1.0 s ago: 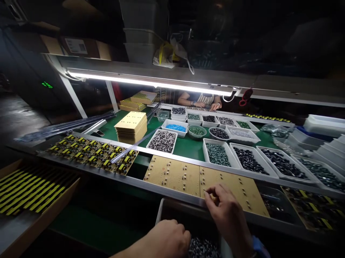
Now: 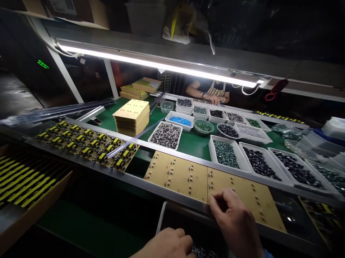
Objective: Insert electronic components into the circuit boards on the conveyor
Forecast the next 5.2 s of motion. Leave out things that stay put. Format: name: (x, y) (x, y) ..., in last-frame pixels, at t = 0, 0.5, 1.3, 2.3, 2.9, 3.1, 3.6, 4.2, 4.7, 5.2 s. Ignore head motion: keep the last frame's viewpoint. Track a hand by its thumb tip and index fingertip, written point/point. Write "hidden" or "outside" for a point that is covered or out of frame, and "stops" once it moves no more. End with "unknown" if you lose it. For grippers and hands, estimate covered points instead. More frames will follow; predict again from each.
left hand: outside (191, 257)/outside (189, 253)/(189, 252) (188, 229)/(197, 232) (183, 188)/(190, 190) (181, 186)/(187, 190) (183, 188)/(188, 192) stops
right hand: (213, 196)/(216, 205) (213, 196)/(216, 205) (214, 198)/(216, 207) (213, 199)/(208, 202) (215, 200)/(210, 204) stops

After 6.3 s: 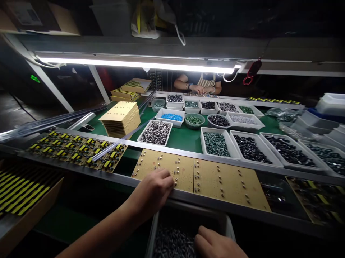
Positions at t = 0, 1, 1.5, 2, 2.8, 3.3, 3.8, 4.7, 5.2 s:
small black capacitor: hidden (246, 172) (240, 173) (237, 173) (246, 183) stops
small black capacitor: hidden hidden hidden hidden hidden (216, 165) (218, 169) (218, 172) (220, 179)
small black capacitor: hidden hidden hidden hidden hidden hidden (247, 186) (238, 184) (241, 186)
left hand: (171, 183)/(172, 192) (195, 249)/(191, 249) unknown

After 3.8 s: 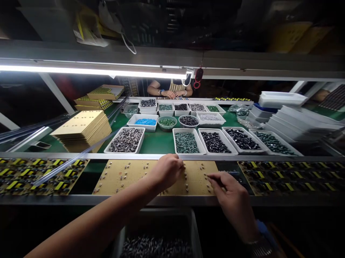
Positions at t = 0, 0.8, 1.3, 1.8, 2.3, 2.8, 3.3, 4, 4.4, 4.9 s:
small black capacitor: (184, 167) (184, 169) (186, 176) stops
small black capacitor: (207, 177) (201, 177) (204, 178) (208, 187) stops
small black capacitor: hidden hidden hidden hidden (176, 188) (183, 176) (184, 180) (188, 187) stops
small black capacitor: hidden hidden hidden hidden hidden hidden hidden (186, 236) (210, 189) (208, 188)
left hand: (181, 167)/(183, 171) (180, 170)/(180, 174) (135, 248)/(150, 249) (134, 243)/(139, 250) (172, 189)/(177, 192) (180, 176)/(181, 180) (181, 177)/(184, 182) (172, 211)/(176, 211) (156, 249)/(158, 257) outside
right hand: (211, 179)/(208, 178) (206, 177)/(201, 178) (207, 177)/(203, 180) (165, 239)/(167, 236) (166, 247)/(170, 251) (156, 249)/(167, 254) (152, 254)/(165, 256) (190, 240)/(186, 241) (214, 191)/(212, 191) (210, 188)/(211, 195)

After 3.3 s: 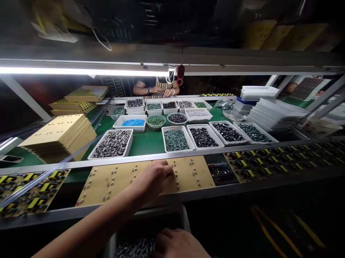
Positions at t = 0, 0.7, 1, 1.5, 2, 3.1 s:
small black capacitor: (174, 177) (177, 183) stops
small black capacitor: hidden (176, 232) (198, 183) (197, 182) (195, 185) (199, 186)
left hand: (171, 175)/(174, 179) (163, 210)/(166, 210) (150, 250)/(152, 257) outside (155, 249)/(164, 253) (176, 247)/(175, 249)
right hand: (147, 256)/(159, 255) (182, 235)/(178, 237) (202, 184)/(200, 184) (199, 182)/(200, 188) (201, 182)/(196, 187) (175, 247)/(168, 239)

